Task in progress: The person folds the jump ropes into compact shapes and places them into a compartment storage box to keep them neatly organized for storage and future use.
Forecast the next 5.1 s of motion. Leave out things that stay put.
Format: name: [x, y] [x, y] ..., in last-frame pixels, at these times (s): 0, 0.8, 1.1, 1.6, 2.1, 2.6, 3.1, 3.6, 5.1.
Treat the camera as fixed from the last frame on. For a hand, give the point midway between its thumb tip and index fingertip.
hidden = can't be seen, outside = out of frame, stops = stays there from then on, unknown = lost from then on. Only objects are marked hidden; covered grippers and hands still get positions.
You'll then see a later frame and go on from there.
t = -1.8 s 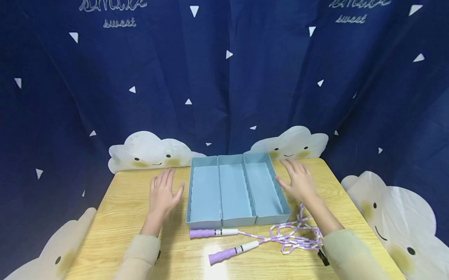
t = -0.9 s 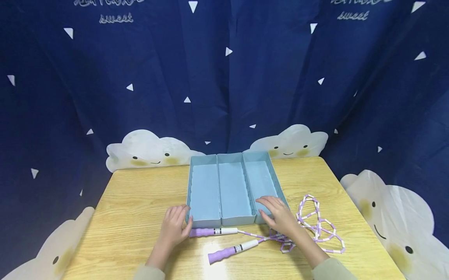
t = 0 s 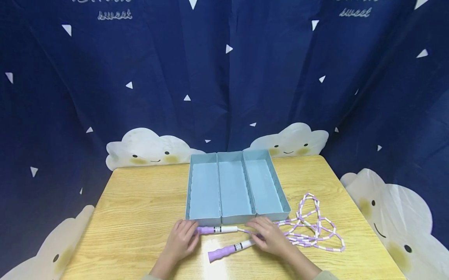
purple and white beaded jump rope: [239, 247] [239, 247] [238, 246] [238, 247] [238, 247] [238, 245] [238, 241] [235, 237] [233, 232]
left hand: [200, 227] [204, 233] [205, 233] [207, 234] [207, 234] [207, 234] [208, 233] [212, 230] [221, 235]
right hand: [250, 230] [244, 242] [243, 243] [239, 245] [238, 247] [239, 245] [240, 240] [239, 237] [239, 234]

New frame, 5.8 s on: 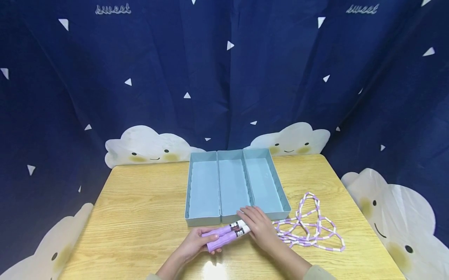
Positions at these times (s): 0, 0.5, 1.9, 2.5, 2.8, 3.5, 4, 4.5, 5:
purple and white beaded jump rope: [236, 229] [238, 222] [238, 218] [238, 219] [239, 218] [239, 216] [236, 208] [231, 204] [224, 197]
left hand: [222, 233] [223, 229] [235, 227] [236, 232] [235, 233] [235, 232] [232, 224] [229, 219] [223, 213]
right hand: [246, 218] [247, 209] [241, 202] [242, 204] [247, 199] [251, 197] [252, 199] [249, 200] [247, 204]

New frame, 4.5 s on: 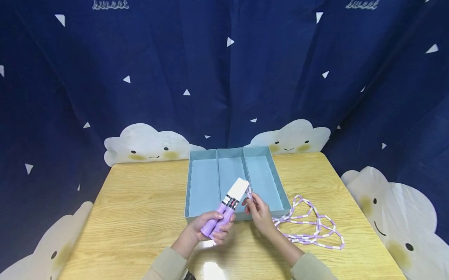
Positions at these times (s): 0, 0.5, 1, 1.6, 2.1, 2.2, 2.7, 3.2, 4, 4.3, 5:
purple and white beaded jump rope: [231, 202] [224, 195] [220, 190] [217, 188] [215, 188] [214, 187] [214, 188] [219, 191] [227, 202] [230, 208] [232, 222]
left hand: [228, 218] [222, 212] [219, 206] [217, 204] [215, 203] [215, 203] [215, 203] [219, 207] [224, 217] [224, 222] [226, 232]
right hand: [248, 198] [247, 203] [246, 205] [246, 208] [247, 212] [247, 212] [247, 214] [247, 214] [246, 218] [243, 220] [240, 223]

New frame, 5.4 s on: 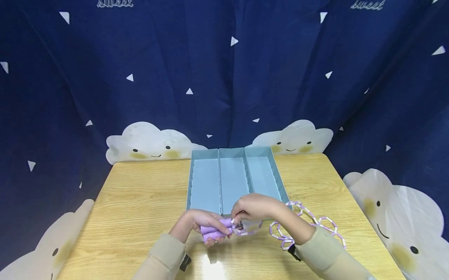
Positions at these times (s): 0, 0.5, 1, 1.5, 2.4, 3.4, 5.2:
purple and white beaded jump rope: [236, 225] [237, 226] [236, 224] [236, 224] [235, 224] [234, 227] [232, 202]
left hand: [229, 236] [229, 236] [231, 233] [231, 230] [230, 231] [230, 235] [231, 213]
right hand: [238, 224] [233, 219] [229, 218] [227, 215] [226, 217] [228, 215] [243, 208]

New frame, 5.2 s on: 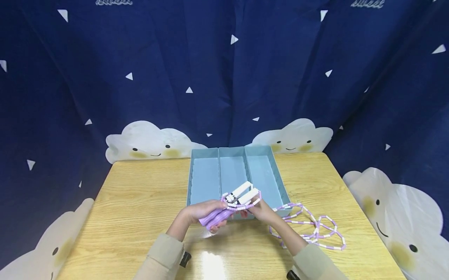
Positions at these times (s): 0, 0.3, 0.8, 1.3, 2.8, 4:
purple and white beaded jump rope: [232, 201] [232, 197] [232, 195] [235, 194] [222, 184] [232, 207]
left hand: [231, 212] [231, 208] [232, 206] [235, 205] [223, 193] [228, 216]

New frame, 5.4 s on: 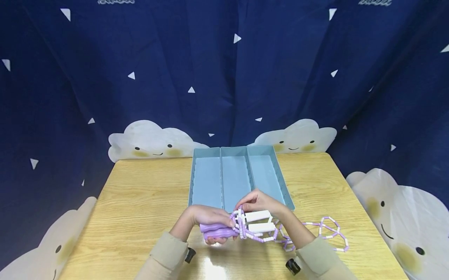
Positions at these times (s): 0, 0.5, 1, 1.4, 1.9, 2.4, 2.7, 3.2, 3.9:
purple and white beaded jump rope: [242, 223] [240, 215] [234, 201] [232, 196] [226, 188] [217, 182] [215, 180] [215, 184] [223, 199]
left hand: [236, 232] [234, 224] [231, 212] [229, 206] [225, 198] [218, 192] [216, 190] [215, 193] [221, 208]

